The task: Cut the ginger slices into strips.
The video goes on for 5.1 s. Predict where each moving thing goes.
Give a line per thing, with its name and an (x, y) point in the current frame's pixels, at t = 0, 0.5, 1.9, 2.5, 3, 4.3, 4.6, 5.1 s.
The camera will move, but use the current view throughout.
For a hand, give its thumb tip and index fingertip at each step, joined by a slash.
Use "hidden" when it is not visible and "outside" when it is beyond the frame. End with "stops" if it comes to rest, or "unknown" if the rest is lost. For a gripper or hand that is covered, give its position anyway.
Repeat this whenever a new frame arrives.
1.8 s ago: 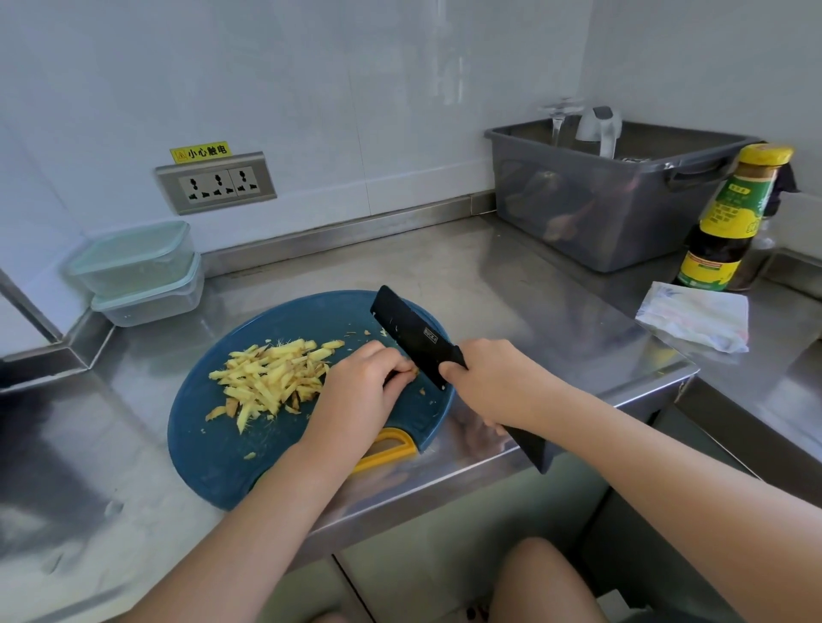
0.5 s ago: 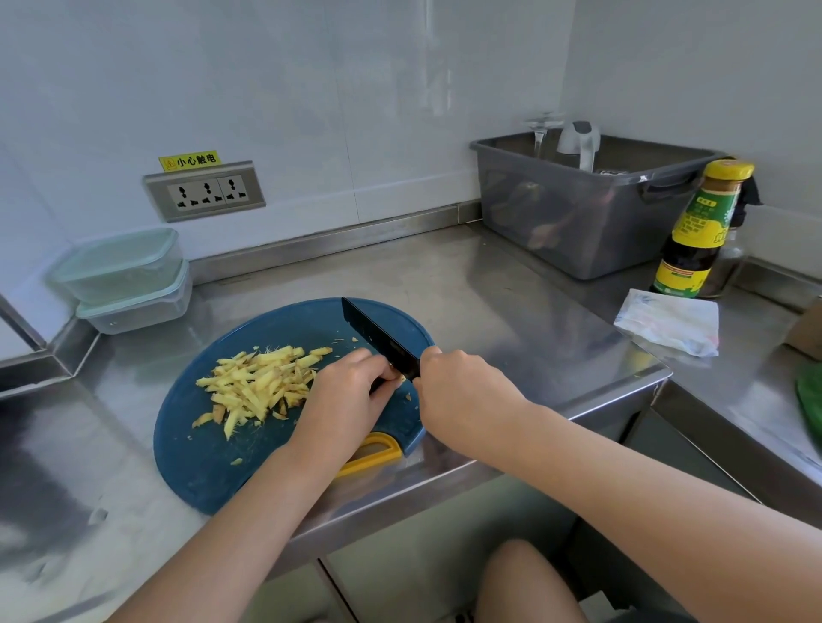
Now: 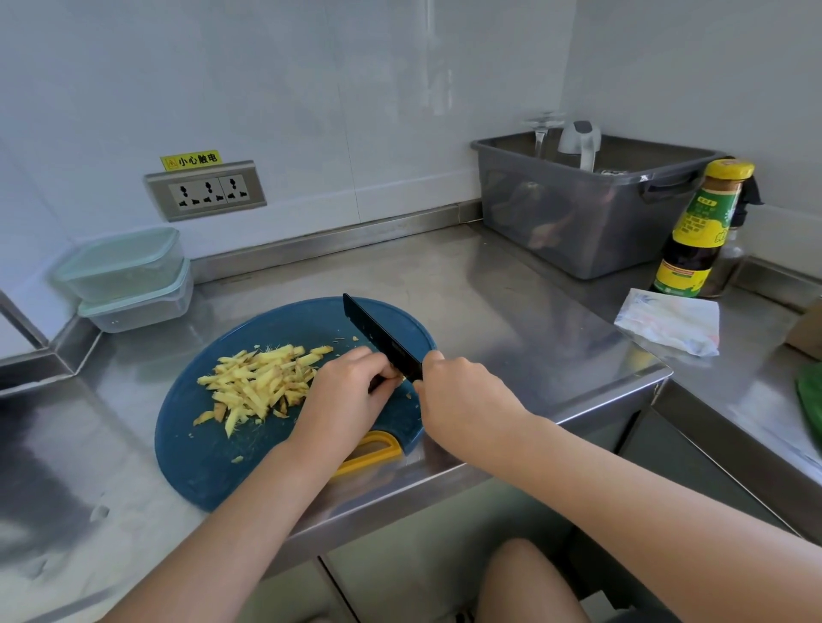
right hand: (419, 384)/(431, 378) (419, 369)/(435, 380) (422, 367)/(444, 375) (424, 380)/(438, 378) (423, 364)/(440, 384) stops

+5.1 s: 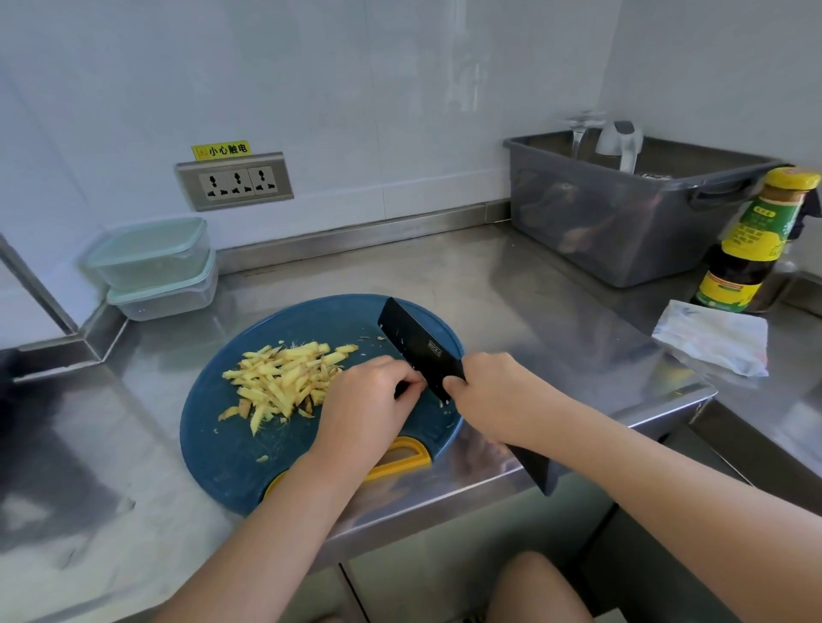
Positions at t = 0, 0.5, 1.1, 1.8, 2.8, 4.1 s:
black kitchen knife: (447, 374) (442, 372) (436, 373) (439, 363) (439, 346) (462, 347)
left hand: (422, 385)/(426, 380) (416, 391)/(423, 379) (417, 393)/(426, 380) (418, 392)/(424, 381) (352, 354)/(332, 289) (262, 366)/(224, 322)
right hand: (451, 371)/(463, 390) (440, 371)/(461, 381) (437, 378)/(456, 383) (442, 385)/(446, 374) (446, 352)/(471, 339) (501, 393)/(490, 373)

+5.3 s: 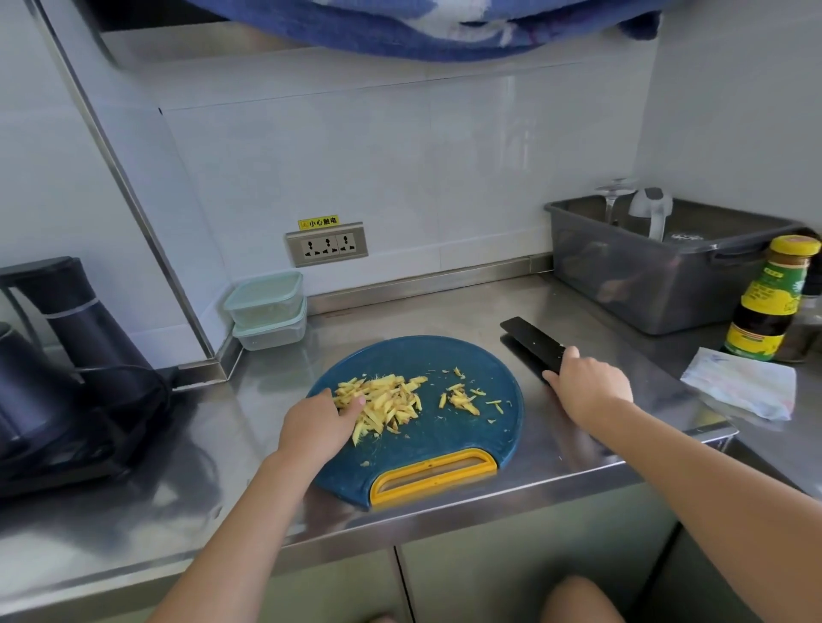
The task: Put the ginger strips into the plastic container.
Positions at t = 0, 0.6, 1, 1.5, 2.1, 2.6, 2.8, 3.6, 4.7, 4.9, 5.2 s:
black kitchen knife: (559, 361) (573, 381) (569, 367) stops
clear plastic container: (267, 310) (267, 310) (273, 303) (277, 296) (238, 452) (223, 497) (222, 500) (232, 489) (250, 483) (244, 482) (243, 483)
pale green container lid: (263, 290) (263, 290) (265, 287) (271, 276) (224, 421) (209, 468) (207, 473) (180, 339) (265, 389) stops
left hand: (360, 391)/(328, 382) (330, 362)/(312, 347) (279, 310)/(277, 288) (295, 286)/(293, 277) (261, 441)/(256, 428) (280, 503)/(252, 488) (283, 485)/(255, 488) (150, 287)/(147, 297) (285, 508)/(269, 436) (324, 490)/(299, 419) (413, 536)/(416, 461)
right hand: (550, 363)/(571, 362) (528, 335)/(538, 334) (427, 337)/(420, 347) (426, 336)/(420, 346) (275, 459)/(283, 386) (251, 530)/(257, 471) (245, 524)/(254, 463) (256, 517)/(280, 480) (427, 498)/(430, 490) (487, 430)/(493, 408) (509, 446)/(547, 427)

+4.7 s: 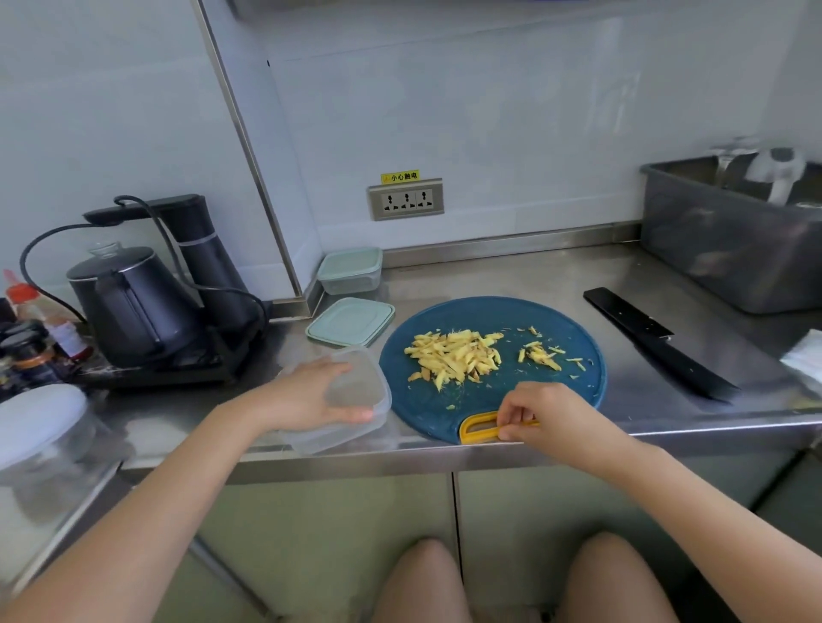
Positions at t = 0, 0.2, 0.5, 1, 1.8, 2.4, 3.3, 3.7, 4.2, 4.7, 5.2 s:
round blue cutting board with yellow handle: (492, 366) (492, 366) (492, 366) (493, 371) (512, 335) (513, 332) (507, 277) (484, 279) (435, 268) (433, 274) (439, 284)
clear plastic container: (337, 399) (333, 397) (332, 398) (332, 398) (332, 398) (332, 398) (438, 375) (448, 372) stops
pile of ginger strips: (455, 356) (455, 356) (455, 356) (455, 356) (473, 330) (482, 322) (473, 265) (456, 272) (426, 268) (424, 273) (427, 285)
small bunch of ginger slices: (539, 355) (539, 355) (539, 355) (539, 355) (563, 310) (557, 308) (565, 258) (542, 238) (478, 222) hidden hidden
left hand: (374, 415)/(353, 364) (404, 410)/(382, 350) (479, 462)/(486, 401) (474, 448)/(484, 427) (497, 401)/(507, 364) (480, 355)/(493, 325) (403, 310)/(420, 328) (388, 239)/(416, 249) (356, 257)/(374, 256) (354, 265)/(375, 262) (372, 282)/(383, 277)
right hand: (494, 434)/(496, 428) (558, 381)/(566, 363) (577, 401)/(620, 390) (615, 411)/(626, 441) (607, 347)/(603, 336) (590, 327)/(589, 324) (601, 287)/(601, 286) (593, 253)/(581, 251) (493, 201)/(505, 183) (417, 233)/(420, 243) (423, 289)/(434, 272)

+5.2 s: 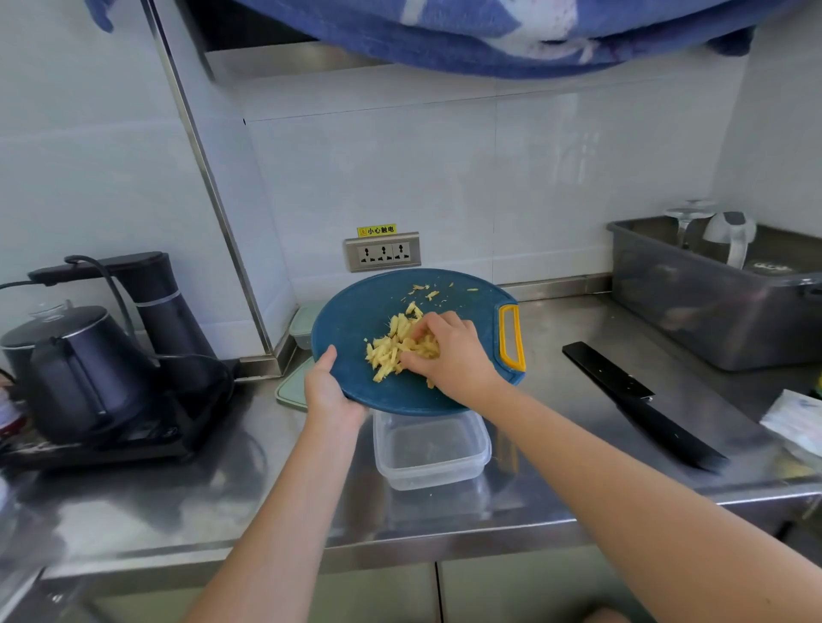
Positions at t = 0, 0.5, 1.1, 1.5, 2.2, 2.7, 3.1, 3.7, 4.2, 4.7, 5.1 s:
round blue cutting board with yellow handle: (417, 340) (411, 345) (402, 345) (402, 343) (407, 336) (404, 334) (407, 334) (414, 332) (419, 316) (415, 321) (398, 327)
pile of ginger strips: (405, 344) (403, 354) (399, 363) (404, 361) (403, 355) (401, 353) (400, 347) (425, 445) stops
left hand: (346, 345)/(358, 339) (340, 354)/(352, 346) (334, 358)/(350, 345) (337, 359)/(352, 346) (341, 351)/(354, 340) (347, 351)/(357, 338) (353, 349)/(356, 339) (361, 354)/(365, 340) (364, 342)/(377, 325) (360, 350)/(368, 336) (346, 358)/(353, 344)
right hand: (401, 354)/(411, 335) (409, 370)/(417, 359) (417, 401)/(411, 391) (399, 425)/(392, 404) (390, 397)/(406, 351) (406, 398)/(405, 393) (402, 407)/(413, 391) (382, 296)/(385, 283) (374, 365)/(378, 352) (388, 383)/(387, 374) (381, 403)/(379, 391)

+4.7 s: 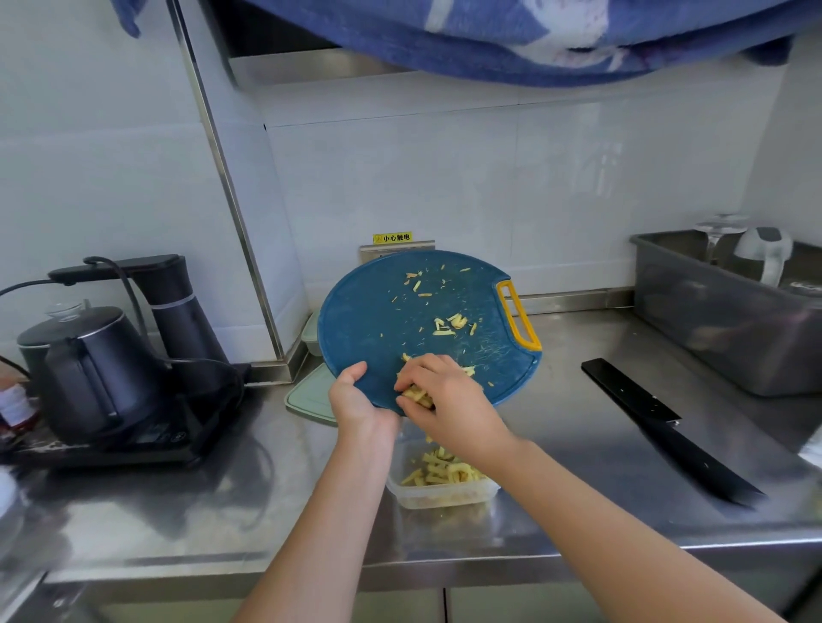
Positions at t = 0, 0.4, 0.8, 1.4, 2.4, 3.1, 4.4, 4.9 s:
round blue cutting board with yellow handle: (429, 333) (412, 339) (400, 337) (414, 330) (404, 314) (402, 305) (409, 305) (399, 309)
left hand: (372, 361)/(381, 346) (358, 369)/(365, 354) (347, 368)/(352, 351) (356, 370)/(362, 344) (352, 362)/(352, 338) (350, 357)/(347, 333) (286, 331)/(354, 331) (369, 336)/(362, 318)
right hand: (400, 397)/(399, 387) (392, 417)/(391, 405) (400, 444)/(406, 457) (419, 357)/(406, 345) (450, 433)/(428, 410) (433, 431)/(414, 395) (502, 310)/(492, 304) (479, 321)/(529, 290)

